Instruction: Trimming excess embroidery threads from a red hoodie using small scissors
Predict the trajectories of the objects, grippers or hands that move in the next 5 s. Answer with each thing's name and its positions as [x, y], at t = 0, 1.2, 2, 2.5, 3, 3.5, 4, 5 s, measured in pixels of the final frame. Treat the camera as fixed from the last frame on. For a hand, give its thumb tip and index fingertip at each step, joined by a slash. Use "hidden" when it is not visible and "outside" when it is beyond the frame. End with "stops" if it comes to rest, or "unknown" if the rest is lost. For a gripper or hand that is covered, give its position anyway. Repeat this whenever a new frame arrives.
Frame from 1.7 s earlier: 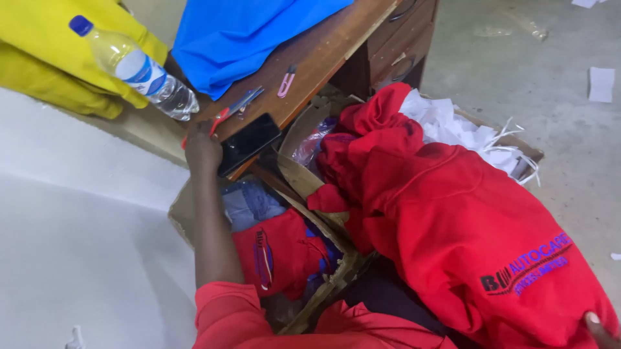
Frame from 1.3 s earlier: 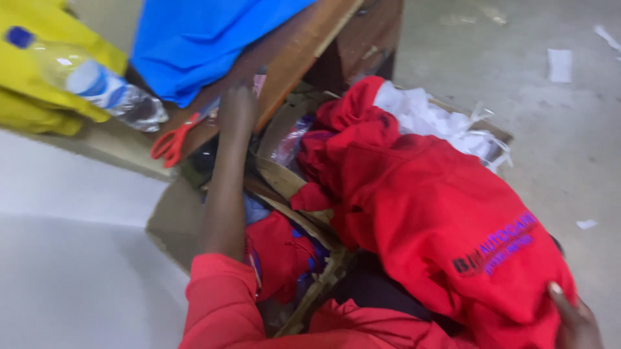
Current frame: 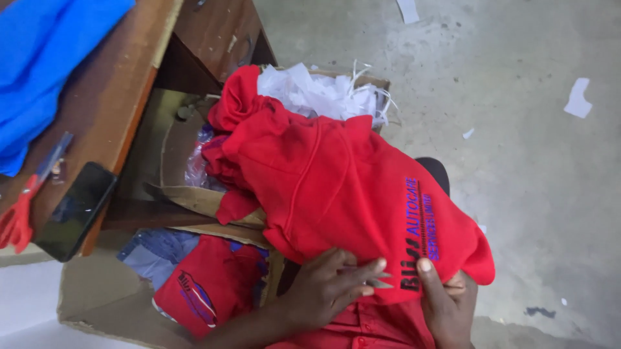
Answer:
red embroidered hoodie: [344, 189] [358, 195] stops
small pink thread snips: [369, 278] [392, 285] [391, 284] [396, 290] stops
left hand: [370, 288]/[380, 260] [393, 296]/[400, 273] [389, 290]/[396, 271] [400, 303]/[404, 277] [399, 301]/[406, 278] [395, 301]/[407, 280] [393, 292]/[405, 278] [392, 299]/[404, 278]
right hand: [422, 257]/[434, 290] [434, 268]/[417, 295] [424, 267]/[401, 278] [431, 266]/[414, 290] [429, 265]/[419, 293] [429, 266]/[425, 297] [425, 268]/[420, 298] [426, 268]/[414, 294]

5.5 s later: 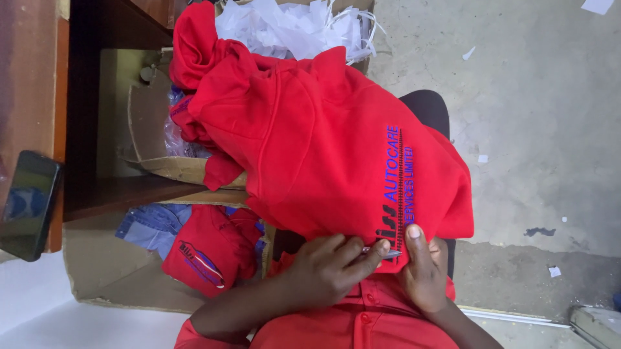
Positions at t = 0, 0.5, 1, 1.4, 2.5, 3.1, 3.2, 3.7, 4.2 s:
right hand: [412, 224]/[390, 250] [410, 227]/[387, 243] [410, 227]/[386, 237] [410, 227]/[387, 240] [409, 230]/[384, 228] [410, 230]/[385, 223] [410, 229]/[385, 223] [409, 230]/[381, 229] [409, 234]/[381, 227]

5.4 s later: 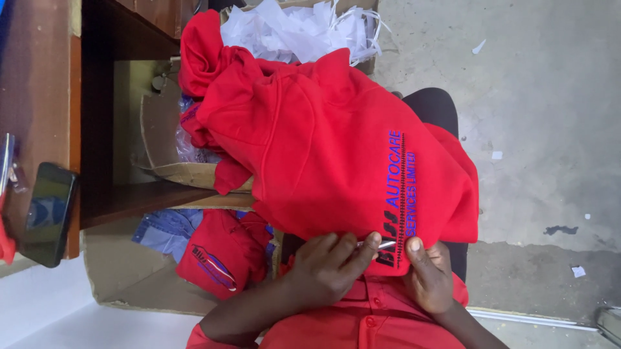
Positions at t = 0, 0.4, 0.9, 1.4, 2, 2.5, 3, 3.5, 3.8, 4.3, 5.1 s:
small pink thread snips: [373, 245] [376, 253] [382, 254] [383, 252] [382, 252] [379, 251] [373, 248] [377, 248] stops
left hand: [377, 253]/[378, 236] [385, 265]/[383, 242] [388, 265]/[388, 242] [385, 259]/[389, 243] [385, 260]/[388, 240] [382, 261]/[386, 238] [369, 256]/[369, 232] [382, 257]/[380, 234] [386, 255]/[381, 235] [386, 255]/[384, 236] [386, 259]/[386, 236]
right hand: [412, 237]/[382, 229] [418, 236]/[389, 226] [420, 236]/[389, 226] [419, 238]/[388, 226] [417, 239]/[387, 227] [415, 238]/[386, 230] [398, 246]/[385, 234] [428, 235]/[401, 240] [422, 235]/[390, 226] stops

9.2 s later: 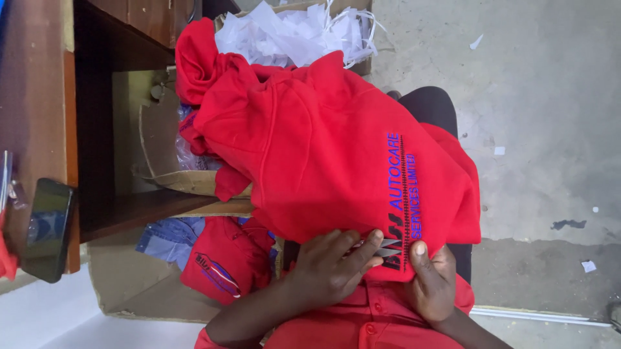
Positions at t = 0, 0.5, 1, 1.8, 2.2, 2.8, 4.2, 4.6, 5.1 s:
small pink thread snips: [376, 247] [378, 248] [378, 246] [352, 237] [375, 245] [382, 242] stops
left hand: [383, 259]/[378, 234] [386, 259]/[382, 235] [384, 256]/[380, 235] [365, 255]/[361, 223] [381, 258]/[381, 234] [390, 252]/[388, 229] [388, 255]/[382, 231] [388, 254]/[385, 230] [385, 253]/[383, 226]

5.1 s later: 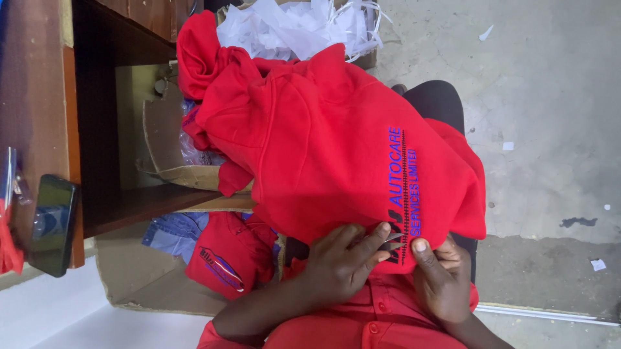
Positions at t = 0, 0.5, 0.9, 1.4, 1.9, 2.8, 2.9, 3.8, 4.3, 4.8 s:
small pink thread snips: [381, 241] [380, 242] [381, 241] [382, 240] [378, 241] [376, 223] [376, 223] [380, 223] [379, 225] [380, 233]
left hand: [386, 252]/[384, 225] [388, 252]/[385, 230] [386, 248]/[385, 231] [390, 250]/[385, 229] [389, 252]/[386, 231] [374, 227]/[386, 216] [378, 229]/[388, 216] [385, 228]/[387, 217] [383, 229]/[385, 217] [387, 243]/[385, 223]
right hand: [417, 240]/[405, 227] [415, 242]/[404, 230] [415, 243]/[402, 230] [416, 243]/[402, 229] [421, 222]/[412, 205] [417, 227]/[425, 258] [418, 227]/[414, 244] [418, 224]/[406, 203] [421, 223]/[401, 228] [424, 230]/[436, 269]

